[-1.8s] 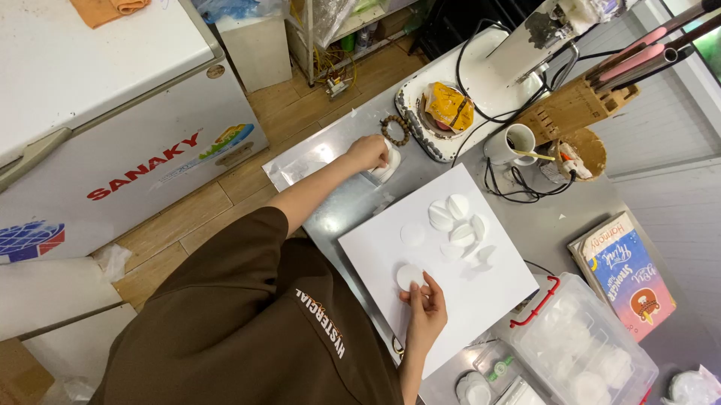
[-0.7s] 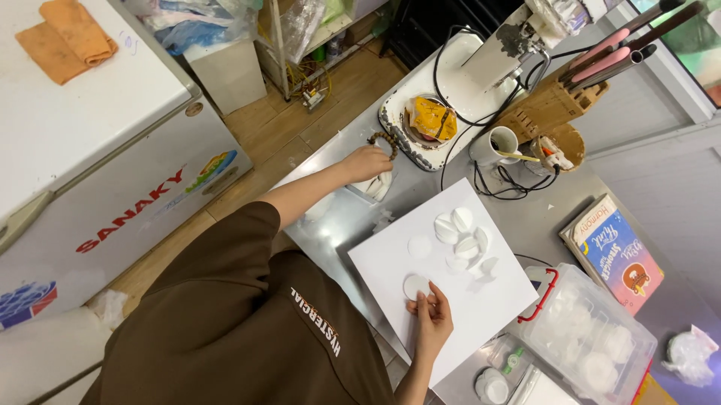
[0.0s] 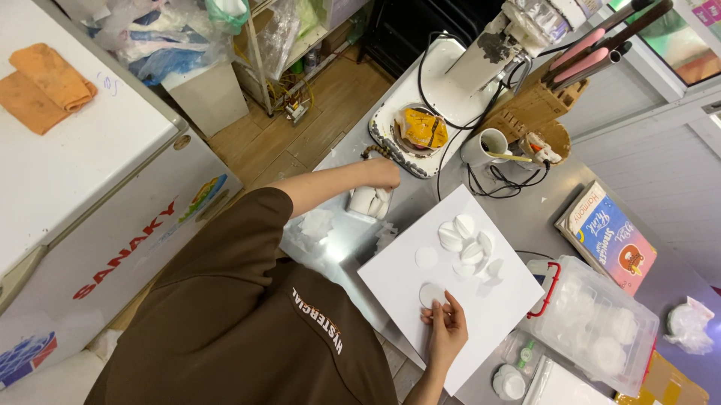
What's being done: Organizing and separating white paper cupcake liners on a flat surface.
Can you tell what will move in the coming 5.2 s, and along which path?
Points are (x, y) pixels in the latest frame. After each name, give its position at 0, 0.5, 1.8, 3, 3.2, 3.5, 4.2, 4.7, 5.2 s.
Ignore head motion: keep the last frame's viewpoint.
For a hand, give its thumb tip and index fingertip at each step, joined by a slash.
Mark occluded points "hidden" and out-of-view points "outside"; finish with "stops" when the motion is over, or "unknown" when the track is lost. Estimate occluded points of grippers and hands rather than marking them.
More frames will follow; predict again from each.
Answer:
round white paper liner: (431, 295) (435, 294) (473, 330) (421, 351) (416, 351) (414, 350) (418, 354) (452, 345) (459, 341)
left hand: (386, 190)/(387, 186) (386, 185)/(384, 184) (472, 326)/(474, 314) (395, 291)/(395, 288) (393, 291)/(394, 286) (402, 329)/(416, 320) (408, 359)/(445, 345) (451, 343)/(461, 333) (456, 338)/(464, 329)
right hand: (437, 303)/(445, 293) (437, 302)/(447, 293) (478, 330)/(474, 324) (434, 356)/(436, 350) (422, 357)/(430, 353) (418, 360)/(430, 364) (419, 358)/(421, 353) (454, 352)/(450, 355) (462, 350)/(462, 343)

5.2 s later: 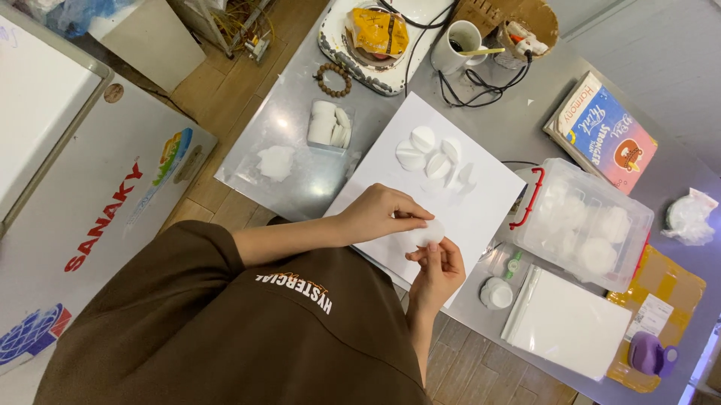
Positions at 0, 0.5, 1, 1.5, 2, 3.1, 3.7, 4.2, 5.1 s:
round white paper liner: (428, 233) (441, 229) (410, 228) (385, 216) (392, 213) (409, 211) (415, 212) stops
left hand: (420, 227)/(430, 218) (373, 207)/(374, 182) (373, 199)/(374, 191) (379, 189)/(384, 184) (384, 200)/(395, 184) (395, 210)/(408, 195) (401, 214)/(413, 196) (395, 223)/(415, 198) (400, 225)/(419, 201)
right hand: (434, 243)/(434, 237) (449, 233)/(448, 230) (417, 231)/(416, 228) (391, 219)/(398, 207) (397, 218)/(403, 205) (413, 217)/(425, 205) (415, 220)/(429, 207) stops

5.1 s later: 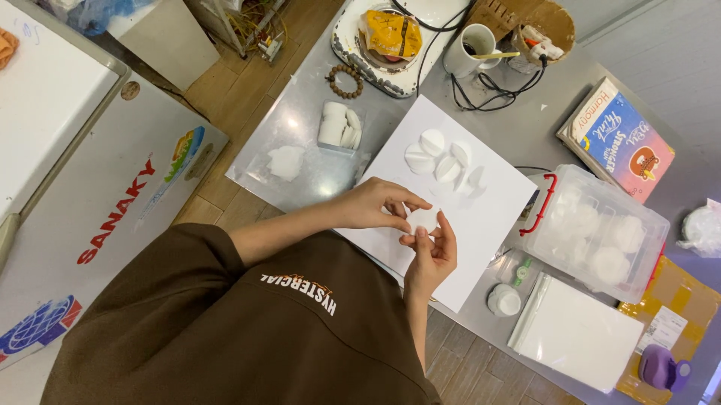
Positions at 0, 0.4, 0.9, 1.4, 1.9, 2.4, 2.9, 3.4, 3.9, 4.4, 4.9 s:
left hand: (407, 230)/(428, 207) (410, 231)/(427, 208) (412, 220)/(424, 209) (412, 216)/(430, 196) (415, 214)/(431, 203) (416, 212)/(433, 197) (415, 211)/(433, 198) (413, 207)/(429, 196) (419, 218)/(426, 212) stops
right hand: (421, 229)/(438, 214) (424, 230)/(441, 214) (422, 229)/(439, 215) (439, 230)/(442, 221) (444, 231)/(450, 221) (444, 230)/(460, 216) (439, 228)/(452, 214) (435, 227)/(447, 214) (432, 229)/(440, 217) (429, 230)/(436, 220) (432, 227)/(441, 214)

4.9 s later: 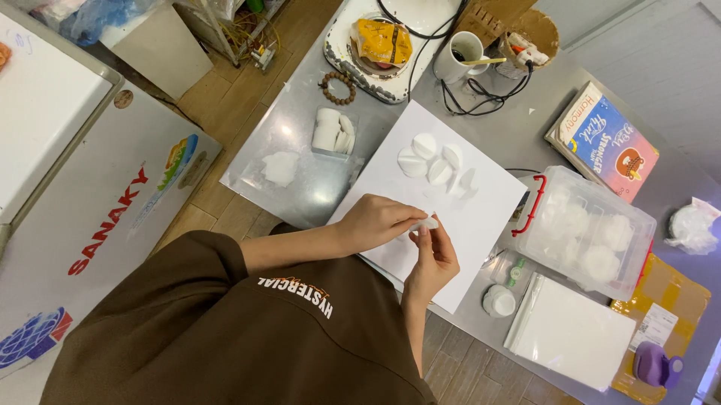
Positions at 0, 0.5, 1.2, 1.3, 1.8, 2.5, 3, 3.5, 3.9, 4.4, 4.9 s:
round white paper liner: (426, 224) (420, 224) (417, 222) (415, 222) (418, 218) (444, 210) stops
round white paper liner: (401, 229) (401, 229) (401, 229) (401, 229) (401, 229) (401, 229) (397, 229) (414, 211) (422, 216) (416, 220) (418, 213)
round white paper liner: hidden hidden hidden hidden hidden (384, 211) (384, 214) (412, 199) (401, 205) hidden hidden
left hand: (415, 222)/(423, 213) (413, 220)/(415, 211) (408, 220)/(411, 210) (407, 219)/(410, 209) (411, 212)/(413, 204) (369, 224)/(389, 200) (371, 225)/(390, 204) (403, 203)/(397, 195) (396, 199)/(405, 193) (407, 215)/(422, 201) (407, 203)/(425, 191)
right hand: (425, 227)/(434, 214) (422, 228)/(428, 218) (417, 229)/(408, 232) (416, 228)/(408, 237) (416, 227)/(401, 235) (445, 221)/(424, 234) (391, 226)/(393, 218) (417, 221)/(417, 223) (426, 226)/(427, 225) (418, 234)/(419, 228) (427, 227)/(440, 210)

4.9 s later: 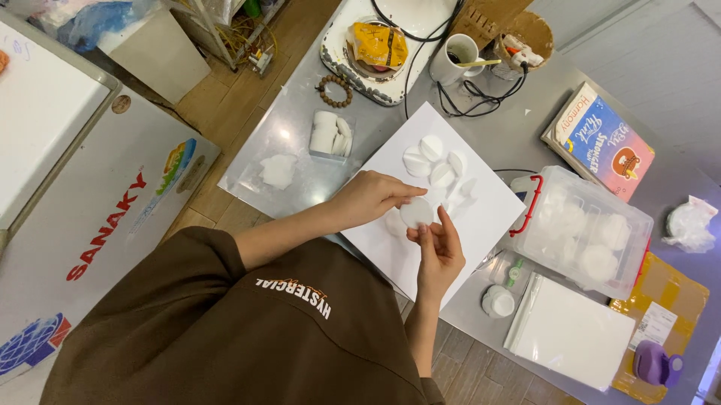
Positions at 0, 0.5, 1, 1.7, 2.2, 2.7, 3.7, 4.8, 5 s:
round white paper liner: (417, 213) (426, 210) (432, 208) (454, 243) (427, 229) (429, 224) (430, 223) (434, 229) (435, 228)
left hand: (406, 202)/(423, 191) (417, 203)/(435, 191) (420, 200)/(437, 187) (400, 226)/(409, 213) (423, 222)/(443, 214) (420, 216)/(445, 204) (417, 214)/(441, 207) (422, 227)/(428, 220) (423, 228)/(429, 219)
right hand: (426, 227)/(439, 209) (433, 223)/(445, 207) (440, 221)/(442, 217) (463, 256)/(464, 254) (436, 241)/(440, 235) (437, 239)/(447, 224) (438, 235)/(448, 222) (434, 235)/(441, 224) (435, 236)/(440, 224)

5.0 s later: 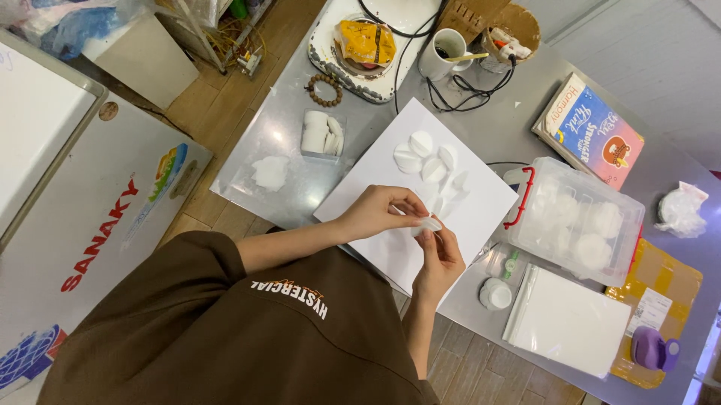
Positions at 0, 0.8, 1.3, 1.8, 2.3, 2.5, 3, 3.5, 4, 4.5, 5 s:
round white paper liner: (428, 224) (426, 227) (429, 227) (434, 226) (426, 229) (425, 225) (424, 226) (417, 234) (417, 222) (415, 210) (431, 209)
left hand: (416, 223)/(422, 214) (420, 221)/(415, 214) (426, 226)/(422, 218) (425, 226)/(423, 219) (419, 226)/(414, 205) (417, 221)/(409, 201) (416, 220)/(407, 205) (420, 227)/(422, 222) (419, 214)/(419, 210) (414, 201)/(415, 198) (387, 206)/(392, 200)
right hand: (429, 231)/(433, 219) (424, 229)/(435, 216) (429, 229)/(443, 218) (432, 228)/(445, 224) (426, 229)/(445, 220) (430, 230)/(438, 220) (426, 228)/(428, 232) (433, 229)/(425, 236) (416, 228)/(406, 239) (410, 220)/(403, 232) (388, 214)/(380, 225)

